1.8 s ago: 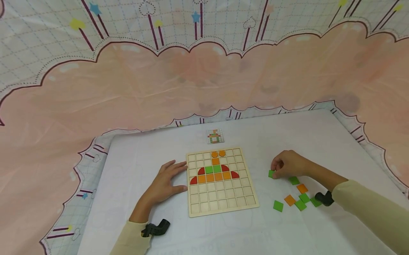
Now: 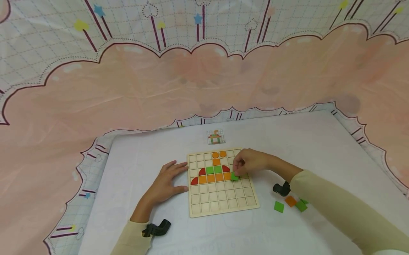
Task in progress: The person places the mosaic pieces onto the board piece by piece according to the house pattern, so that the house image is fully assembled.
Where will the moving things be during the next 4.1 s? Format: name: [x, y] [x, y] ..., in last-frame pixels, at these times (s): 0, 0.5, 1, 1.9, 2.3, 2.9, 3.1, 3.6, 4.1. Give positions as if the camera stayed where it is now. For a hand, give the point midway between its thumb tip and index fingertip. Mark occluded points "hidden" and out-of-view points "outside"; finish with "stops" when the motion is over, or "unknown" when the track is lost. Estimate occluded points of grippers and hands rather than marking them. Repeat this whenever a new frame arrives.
green square tile: [235, 176] [229, 181] [229, 185] stops
green square tile: [279, 207] [279, 207] [279, 207] [279, 207] [279, 207] [279, 207] [279, 207] [273, 204] [269, 197]
right hand: [231, 174] [225, 179] [225, 181] [226, 182] [233, 181] [256, 187] [263, 195] [267, 201] [264, 197]

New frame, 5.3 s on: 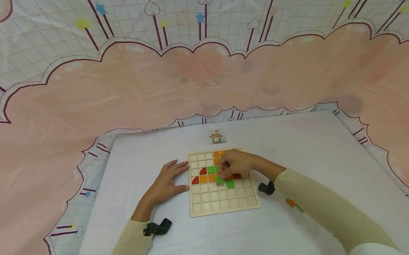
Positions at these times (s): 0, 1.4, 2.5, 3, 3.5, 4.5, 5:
green square tile: [220, 180] [204, 188] stops
green square tile: [296, 182] [296, 182] [295, 180] [295, 181] [273, 181] [231, 192] [232, 194]
right hand: [217, 177] [207, 182] [287, 181] [290, 180] [268, 180] [227, 190] [228, 190]

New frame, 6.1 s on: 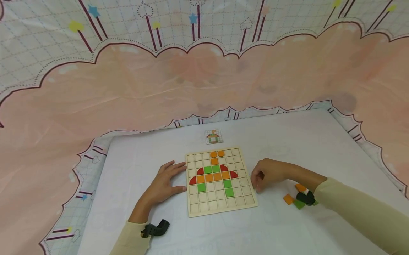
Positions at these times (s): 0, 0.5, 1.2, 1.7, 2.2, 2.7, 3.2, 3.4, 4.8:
green square tile: hidden [303, 198] [287, 183] [264, 179] [226, 185] [206, 193] [202, 196] stops
right hand: [252, 189] [287, 195] [283, 182] [260, 176] [223, 182] [204, 190] [201, 192] [201, 192] [255, 184]

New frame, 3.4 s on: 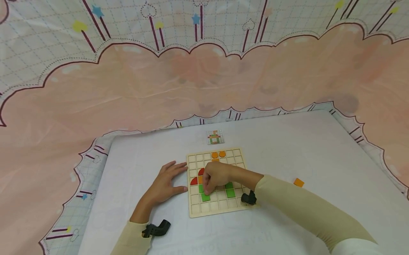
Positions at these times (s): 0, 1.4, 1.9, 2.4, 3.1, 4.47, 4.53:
green square tile: hidden hidden [316, 201] [307, 193] [282, 180] [251, 183] [248, 186]
orange square tile: [298, 183] [298, 183] [309, 183] [309, 184] hidden hidden hidden
right hand: [202, 193] [257, 184] [295, 190] [296, 190] [277, 181] [246, 183] [244, 185]

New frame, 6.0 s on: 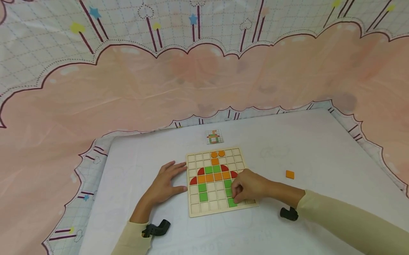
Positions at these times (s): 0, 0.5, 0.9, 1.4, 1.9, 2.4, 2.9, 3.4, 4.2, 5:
orange square tile: [289, 174] [290, 174] [290, 174] [289, 174] [254, 181] [226, 196] [223, 204] stops
orange square tile: [289, 199] [289, 199] [289, 199] [289, 199] [289, 199] [289, 199] [289, 199] [289, 199] [289, 199] [282, 192]
right hand: [230, 201] [258, 182] [283, 173] [283, 173] [249, 178] [222, 193] [218, 201] [219, 202] [261, 190] [277, 192]

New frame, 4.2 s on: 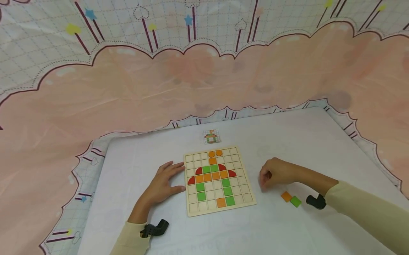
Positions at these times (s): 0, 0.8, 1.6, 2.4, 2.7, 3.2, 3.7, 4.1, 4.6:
green square tile: [295, 201] [295, 201] hidden hidden hidden [294, 201] [288, 198] [246, 194] [206, 205]
orange square tile: [286, 196] [279, 190] [216, 200] [212, 204] stops
right hand: [258, 188] [274, 190] [213, 198] [212, 202] [240, 199] [289, 204] [283, 200] [242, 194] [199, 203]

